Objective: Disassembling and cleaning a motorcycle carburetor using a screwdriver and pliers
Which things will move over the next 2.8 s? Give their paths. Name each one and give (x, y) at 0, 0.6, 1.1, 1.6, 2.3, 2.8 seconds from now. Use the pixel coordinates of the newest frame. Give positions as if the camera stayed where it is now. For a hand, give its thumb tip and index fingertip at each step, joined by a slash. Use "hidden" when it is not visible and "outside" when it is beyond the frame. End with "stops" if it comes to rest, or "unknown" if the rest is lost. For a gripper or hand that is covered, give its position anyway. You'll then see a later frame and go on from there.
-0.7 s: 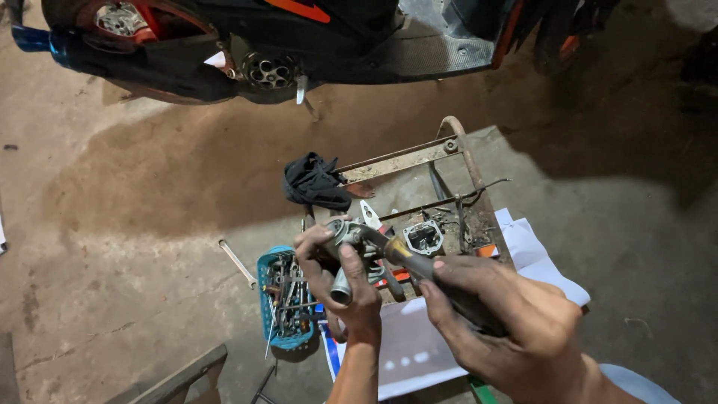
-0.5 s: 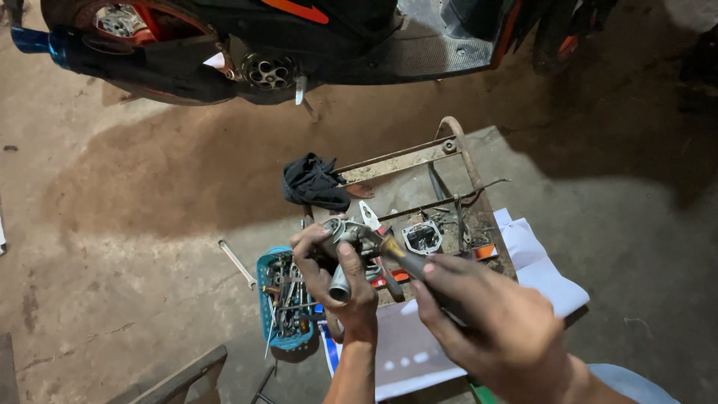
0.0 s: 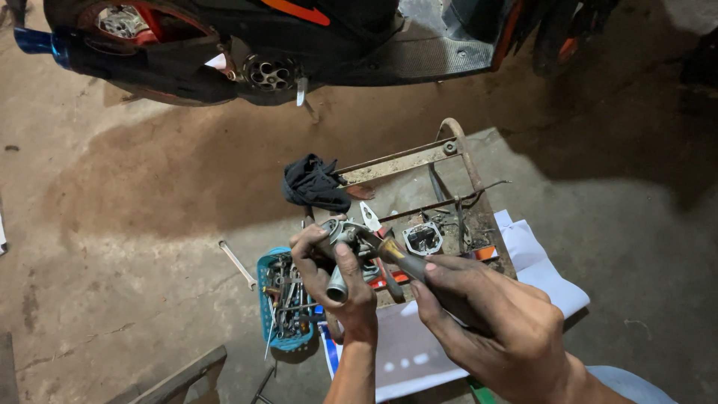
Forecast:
silver metal carburetor body: (340, 252) (341, 254) (342, 253) (353, 247) (360, 249) (368, 250)
knife with gray and yellow handle: (420, 272) (423, 273) (423, 274) (425, 282) (437, 300) (424, 307)
left hand: (344, 248)/(329, 232) (346, 249)/(331, 233) (349, 246)/(330, 233) (373, 261)/(324, 238) (387, 260)/(335, 241) (406, 269)/(345, 245)
right hand: (423, 294)/(436, 272) (424, 289)/(443, 272) (424, 290)/(440, 268) (403, 305)/(411, 254) (411, 295)/(415, 269) (406, 304)/(406, 272)

